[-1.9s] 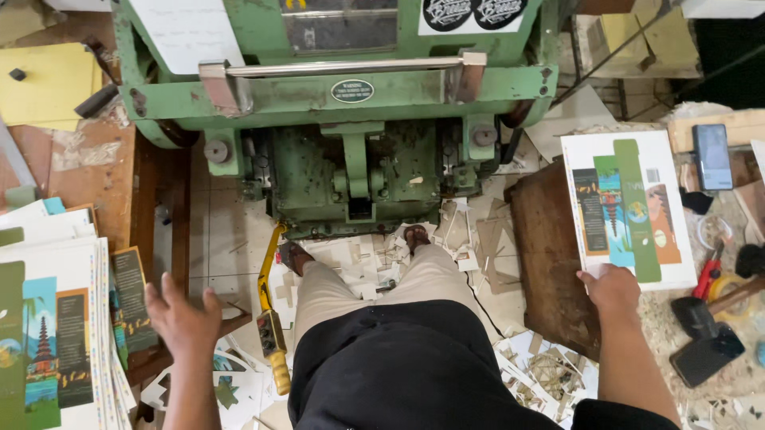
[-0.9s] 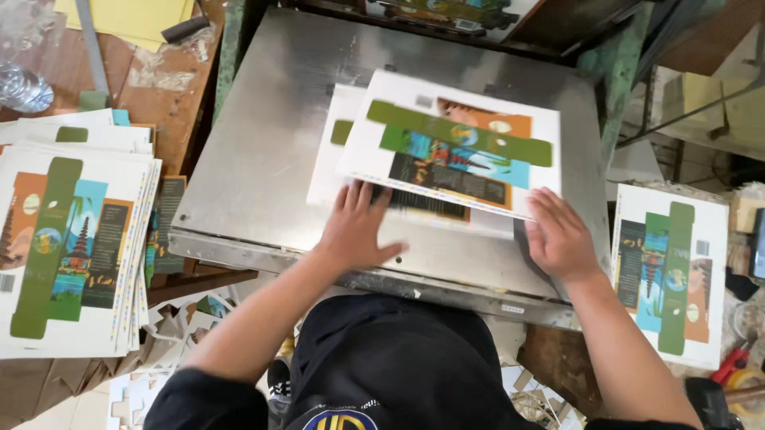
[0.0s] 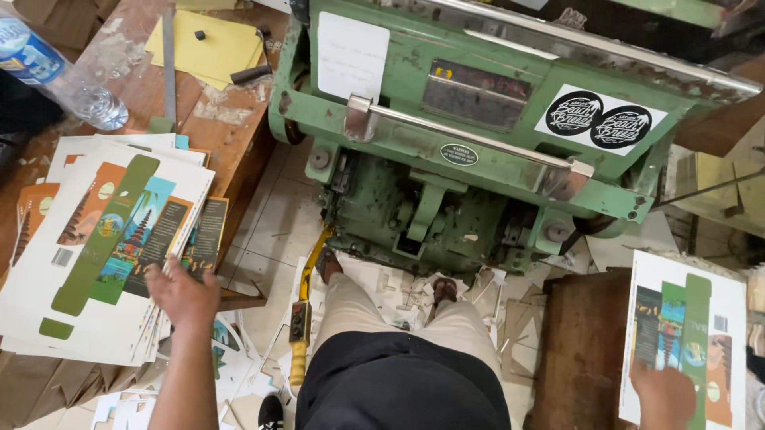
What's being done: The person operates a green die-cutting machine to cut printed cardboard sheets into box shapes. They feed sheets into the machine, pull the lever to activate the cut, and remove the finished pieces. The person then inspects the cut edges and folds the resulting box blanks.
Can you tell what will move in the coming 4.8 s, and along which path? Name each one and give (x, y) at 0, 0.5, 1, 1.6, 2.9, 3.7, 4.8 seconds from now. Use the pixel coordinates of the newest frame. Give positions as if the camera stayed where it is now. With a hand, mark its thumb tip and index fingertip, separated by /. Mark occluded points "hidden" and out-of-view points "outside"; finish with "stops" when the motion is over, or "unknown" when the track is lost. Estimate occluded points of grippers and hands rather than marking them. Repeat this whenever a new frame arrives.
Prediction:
printed cardboard sheet: hidden hidden (509, 153) (509, 153) (239, 216) (107, 233) (107, 233)
printed cardboard sheet: (686, 340) (688, 349) (695, 356) (691, 349) (445, 170) (442, 174) hidden
left hand: (210, 277)/(168, 263) (380, 250)/(372, 213) (396, 249)/(386, 230) (366, 318)/(365, 294) (192, 288)/(204, 263) (295, 318)/(288, 329) (304, 319)/(284, 309)
right hand: (642, 361)/(657, 391) (644, 390)/(650, 412) (625, 397)/(639, 406) (625, 395)/(639, 406) (517, 238)/(512, 223) (465, 316)/(471, 257) (619, 294)/(650, 281)

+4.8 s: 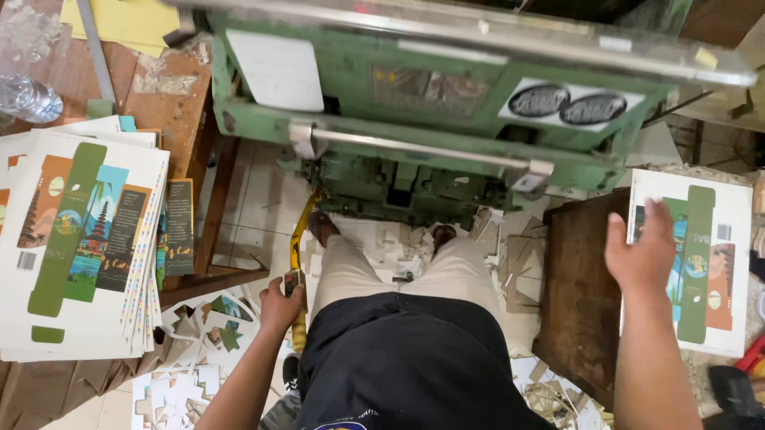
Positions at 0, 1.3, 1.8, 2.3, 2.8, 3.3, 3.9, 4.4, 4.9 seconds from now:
printed cardboard sheet: hidden (409, 95) (291, 223) (68, 244) (76, 237) (76, 237) (76, 237) hidden hidden
printed cardboard sheet: (691, 260) (668, 142) (421, 99) (423, 86) (425, 71) (428, 50) (332, 222) (81, 238) (72, 244)
printed cardboard sheet: hidden (616, 263) (616, 263) (616, 263) (679, 259) (760, 190) (420, 105) hidden hidden
left hand: (301, 291)/(280, 283) (425, 163)/(402, 115) (255, 315)/(275, 272) (170, 276)/(123, 274) (327, 231)/(305, 195) (435, 161)/(428, 125) (285, 309)/(311, 267) (142, 274)/(119, 263) (308, 225)/(276, 189)
right hand: (618, 222)/(652, 203) (706, 280)/(722, 256) (494, 164)/(494, 139) (597, 211)/(626, 197) (631, 322)/(643, 325) (753, 315)/(744, 307) (504, 180)/(497, 161) (588, 208)/(612, 190) (631, 316)/(641, 324)

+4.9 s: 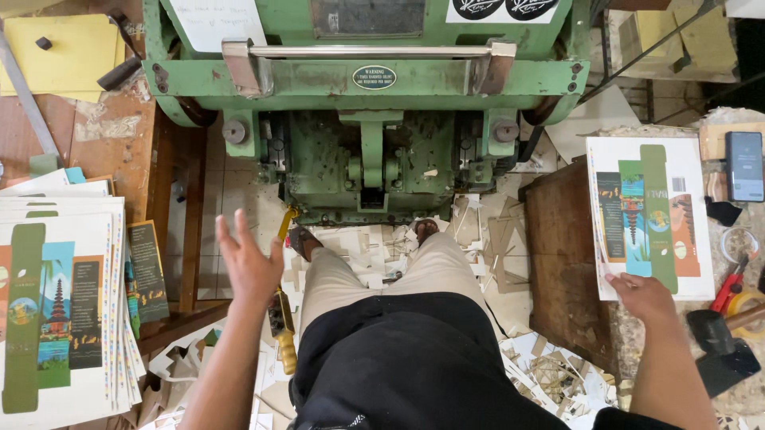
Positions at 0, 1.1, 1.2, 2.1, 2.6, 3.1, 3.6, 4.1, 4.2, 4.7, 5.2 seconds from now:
printed cardboard sheet: hidden (320, 249) (250, 243) (20, 312) (20, 312) (20, 312) hidden hidden hidden hidden hidden
printed cardboard sheet: (649, 217) (368, 123) (368, 102) hidden hidden (351, 227) outside (18, 315) stops
printed cardboard sheet: hidden (640, 210) (640, 210) (646, 217) (712, 209) (380, 133) hidden hidden hidden hidden (331, 174)
printed cardboard sheet: hidden hidden hidden hidden (640, 221) (640, 221) (640, 221) (647, 219) (647, 221) (617, 216) (418, 146)
left hand: (276, 247)/(237, 217) (283, 332)/(298, 293) (215, 336)/(228, 299) (253, 251)/(211, 225) (386, 189)/(380, 155) (369, 304)/(357, 252) (55, 350)/(47, 322) (231, 277)/(182, 258) (266, 256)/(229, 229) (365, 215)/(350, 178) (377, 259)/(348, 206)
right hand: (607, 278)/(619, 284) (458, 179)/(451, 158) (452, 153)/(455, 122) (607, 282)/(623, 287) (714, 272)/(705, 277) (469, 194)/(467, 175) (487, 136)/(503, 97) (594, 280)/(619, 297) (598, 281)/(616, 284) (637, 278)/(634, 284) (523, 210)/(516, 191)

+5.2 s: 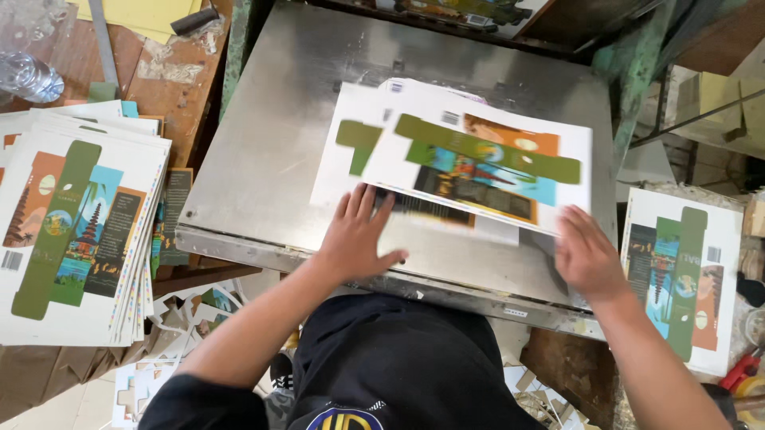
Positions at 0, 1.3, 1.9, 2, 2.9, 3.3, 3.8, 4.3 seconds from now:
printed cardboard sheet: (388, 167) (59, 234) (59, 234) (59, 234) hidden hidden hidden hidden
printed cardboard sheet: (480, 159) hidden (434, 97) (409, 114) (67, 238) stops
printed cardboard sheet: (679, 279) (680, 283) (680, 160) (561, 141) hidden hidden hidden (426, 132)
left hand: (409, 259)/(392, 201) (301, 227)/(271, 189) (433, 168)/(422, 122) (428, 185)/(414, 142) (158, 274)/(107, 272) (310, 246)/(290, 214) (384, 138)/(372, 84) (327, 291)/(325, 280)
right hand: (563, 246)/(560, 225) (628, 335)/(628, 339) (696, 306)/(709, 281) (615, 266)/(622, 239) (584, 228)/(605, 216) (615, 332)/(627, 331) (622, 337)/(627, 336) (622, 332)/(626, 338)

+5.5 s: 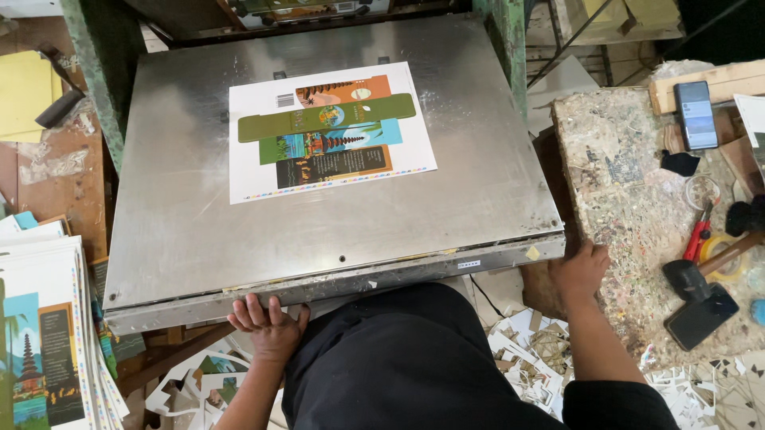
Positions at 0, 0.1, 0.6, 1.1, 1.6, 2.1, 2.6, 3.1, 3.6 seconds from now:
left hand: (307, 308)/(275, 301) (308, 308)/(274, 302) (303, 312)/(278, 307) (260, 325)/(257, 312) (85, 316)/(66, 303) (108, 288)/(105, 269) (108, 280)/(109, 260) (106, 275)/(113, 259) (101, 272)/(120, 262)
right hand: (555, 265)/(592, 246) (555, 268)/(591, 247) (598, 206)/(621, 206) (242, 275)/(230, 249) (186, 301)/(174, 261) (182, 305)/(173, 262) (177, 303)/(170, 260) (179, 299)/(166, 257) (184, 299)/(173, 258)

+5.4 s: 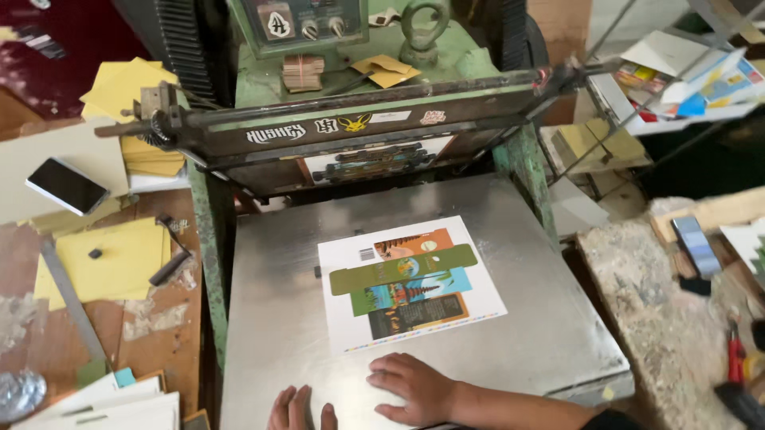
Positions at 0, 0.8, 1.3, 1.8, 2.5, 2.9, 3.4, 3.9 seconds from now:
right hand: (379, 416)/(372, 387) (537, 334)/(538, 313) (551, 321)/(549, 303) (660, 330)/(665, 326) (673, 355)/(692, 352) stops

